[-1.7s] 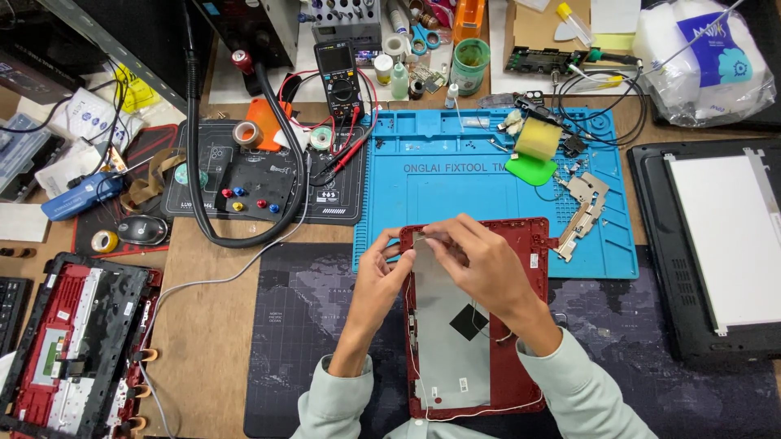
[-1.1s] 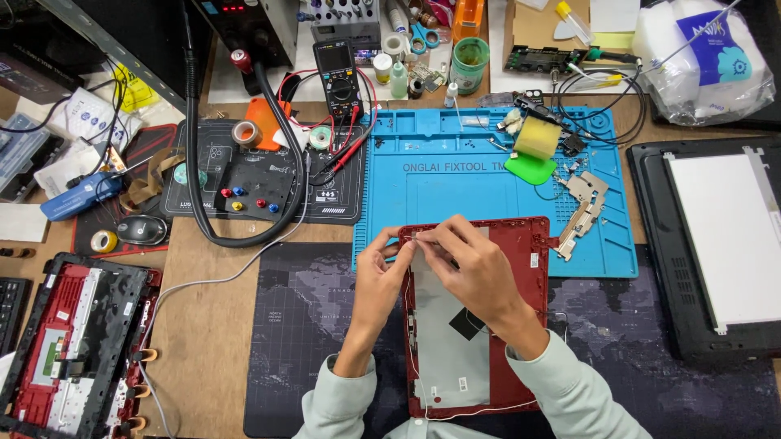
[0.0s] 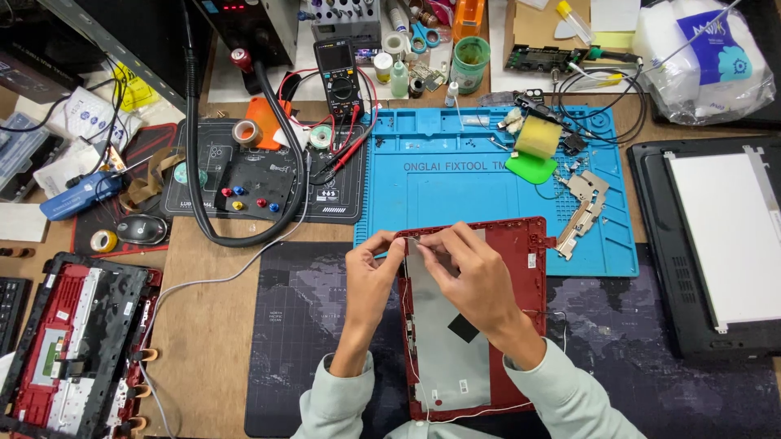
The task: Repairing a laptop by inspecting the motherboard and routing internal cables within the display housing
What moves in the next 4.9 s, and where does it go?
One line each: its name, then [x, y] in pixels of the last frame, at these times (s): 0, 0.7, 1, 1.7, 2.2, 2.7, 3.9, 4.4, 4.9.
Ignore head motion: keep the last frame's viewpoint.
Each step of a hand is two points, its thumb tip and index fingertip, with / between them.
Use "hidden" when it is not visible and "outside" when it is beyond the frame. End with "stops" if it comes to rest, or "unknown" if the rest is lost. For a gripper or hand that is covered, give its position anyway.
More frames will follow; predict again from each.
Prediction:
red laptop display cover: [473, 318] [475, 320] [476, 320] [461, 313] [460, 314] [460, 314] [456, 314] [448, 317] [437, 318]
left hand: [399, 240]/[408, 245] [405, 239]/[419, 237] [409, 240]/[419, 240] [399, 234]/[400, 241] [401, 242]/[398, 247] [403, 240]/[397, 244] [414, 239]/[422, 237] [401, 245]/[412, 244] [401, 238]/[405, 245]

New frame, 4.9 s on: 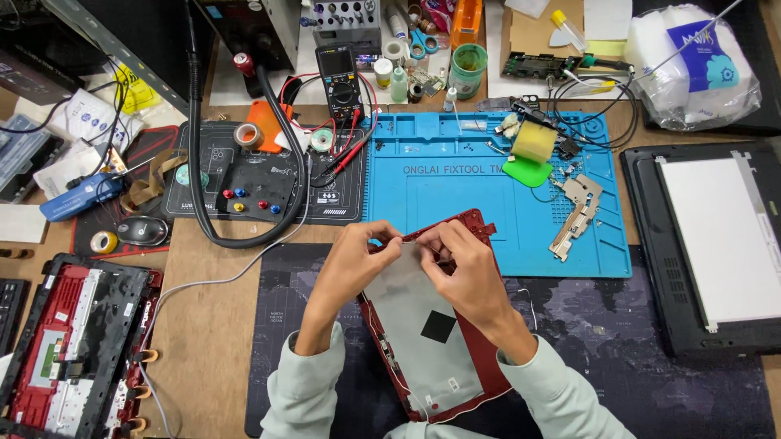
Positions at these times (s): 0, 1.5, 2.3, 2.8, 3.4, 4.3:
red laptop display cover: [437, 320] [451, 318] [458, 311] [468, 315] [462, 314] [463, 319]
thin laptop cable with connector: [411, 243] [409, 253] [451, 234] [420, 249] [407, 260] [408, 253]
left hand: [401, 241]/[404, 248] [388, 260]/[401, 250] [387, 254]/[405, 239] [398, 257]/[415, 239] stops
right hand: [424, 250]/[419, 244] [422, 257]/[417, 251] [538, 170]/[530, 162] [429, 257]/[427, 247] [409, 266]/[411, 263] [416, 253]/[415, 252]

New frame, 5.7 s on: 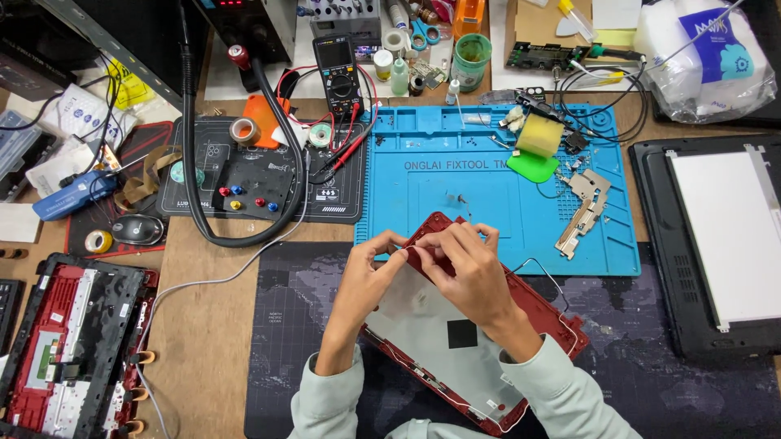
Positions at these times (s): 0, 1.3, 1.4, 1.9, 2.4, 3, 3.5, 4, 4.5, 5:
red laptop display cover: [469, 322] [506, 310] [504, 309] [480, 315] [481, 317] [486, 319] [476, 322] [484, 323] stops
thin laptop cable with connector: [411, 248] [424, 245] [425, 245] [410, 252] [409, 258] [409, 255] [407, 254] [414, 262] [413, 270] [417, 267]
left hand: [403, 249]/[415, 245] [414, 264]/[431, 245] [415, 262]/[432, 245] [401, 273]/[412, 253] [399, 261]/[411, 245] [401, 263]/[413, 251] [397, 257]/[408, 244] [399, 258]/[407, 254] [395, 258]/[402, 256] [396, 256]/[413, 256]
right hand: [423, 246]/[422, 246] [433, 246]/[431, 246] [433, 249]/[432, 247] [420, 260]/[412, 253] [416, 267]/[410, 260] [413, 258]/[407, 253] [417, 265]/[409, 255] [422, 269]/[421, 265] [412, 279]/[415, 273] [423, 272]/[425, 270]

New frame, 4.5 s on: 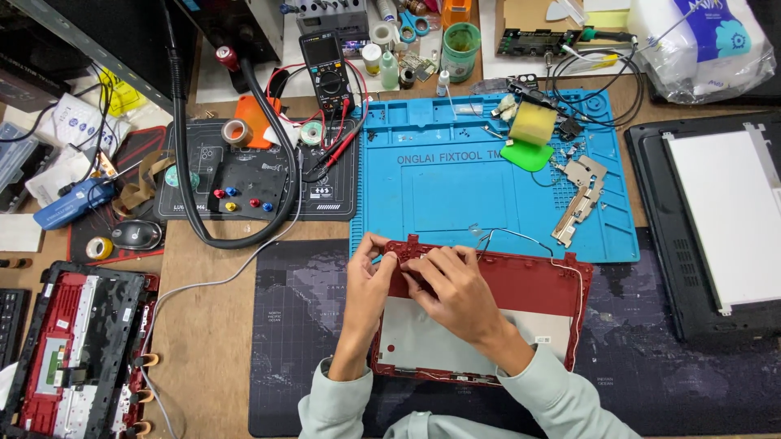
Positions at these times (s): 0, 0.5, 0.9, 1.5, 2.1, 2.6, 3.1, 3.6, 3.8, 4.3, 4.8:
thin laptop cable with connector: [408, 265] [411, 262] [412, 257] [408, 257] [412, 253] [412, 261] [418, 256] [420, 258] stops
left hand: [390, 254]/[397, 251] [390, 251]/[407, 250] [387, 257]/[407, 248] [390, 252]/[405, 240] [399, 249]/[405, 238] [401, 254]/[405, 243] [407, 255]/[410, 238] [408, 254]/[412, 236] [405, 254]/[412, 237] stops
right hand: [407, 273]/[409, 268] [418, 266]/[419, 264] [421, 259]/[418, 258] [415, 260]/[413, 260] [417, 256]/[416, 253] [411, 265]/[414, 264] [425, 255]/[422, 252] [425, 261]/[425, 257] [425, 259]/[424, 252] [423, 268]/[420, 266] [428, 260]/[424, 255]

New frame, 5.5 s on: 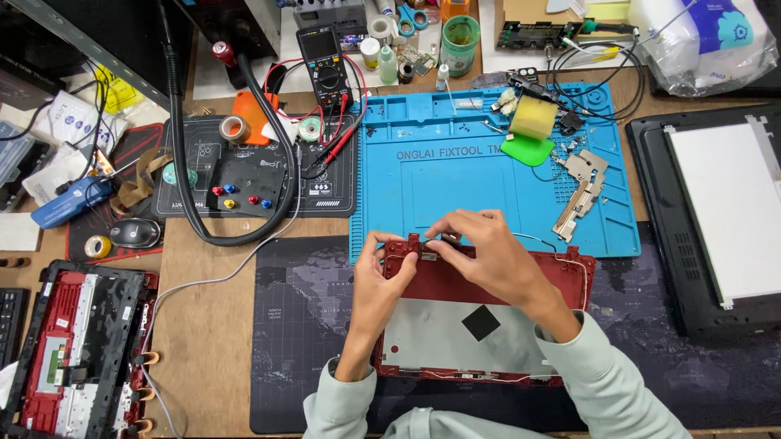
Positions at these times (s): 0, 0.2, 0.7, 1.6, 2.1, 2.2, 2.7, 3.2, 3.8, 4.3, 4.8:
red laptop display cover: [483, 312] [484, 313] [484, 313] [486, 311] [488, 315] [488, 315] [483, 285] [478, 288] [478, 297] [480, 292] [483, 289]
thin laptop cable with connector: [426, 249] [424, 245] [421, 244] [421, 241] [422, 243] [422, 242] [424, 241] [412, 259] [411, 263] [412, 260] [409, 267]
left hand: [415, 256]/[404, 242] [416, 255]/[404, 243] [414, 254]/[416, 239] [417, 251]/[417, 242] [416, 251]/[412, 247] [418, 251]/[413, 249] [401, 236]/[395, 240] [402, 259]/[405, 248] [392, 252]/[400, 246] [397, 278]/[412, 245] [400, 275]/[414, 245]
right hand: [431, 245]/[427, 240] [430, 238]/[421, 234] [422, 233]/[418, 225] [432, 233]/[422, 227] [432, 235]/[421, 223] [432, 235]/[421, 222] [443, 240]/[443, 234] [416, 264]/[420, 248] [420, 260]/[424, 253] [421, 255]/[427, 252] [418, 267]/[422, 263]

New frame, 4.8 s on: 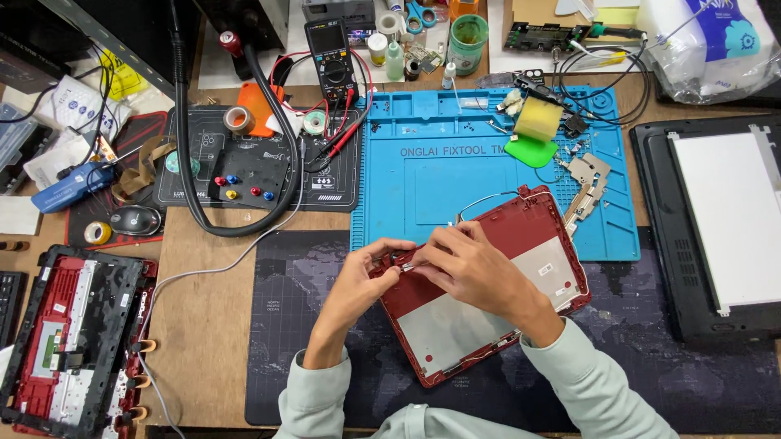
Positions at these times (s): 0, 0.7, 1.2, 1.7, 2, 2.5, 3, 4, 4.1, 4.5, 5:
red laptop display cover: [483, 288] [486, 287] [487, 289] [489, 289] [486, 288] [484, 292] [486, 292] [479, 291] [478, 280] [479, 243] [455, 241]
thin laptop cable with connector: [410, 263] [412, 264] [413, 266] [416, 258] [416, 260] [425, 262] [431, 257] [436, 252] [436, 249] [423, 240] [408, 232]
left hand: [400, 272]/[416, 242] [405, 270]/[419, 245] [406, 271]/[421, 244] [411, 268]/[423, 245] [409, 264]/[422, 243] [409, 271]/[431, 252] [417, 267]/[431, 252] [424, 263]/[439, 253] [421, 255]/[436, 244] [408, 250]/[417, 233] [394, 254]/[397, 241]
right hand: [418, 264]/[423, 260] [422, 261]/[424, 262] [424, 267]/[429, 268] [424, 255]/[427, 252] [425, 260]/[430, 259] [436, 263]/[439, 261] [443, 254]/[445, 251] [448, 250]/[448, 247] [449, 245]/[450, 239] [434, 238]/[433, 227] [441, 230]/[437, 208]

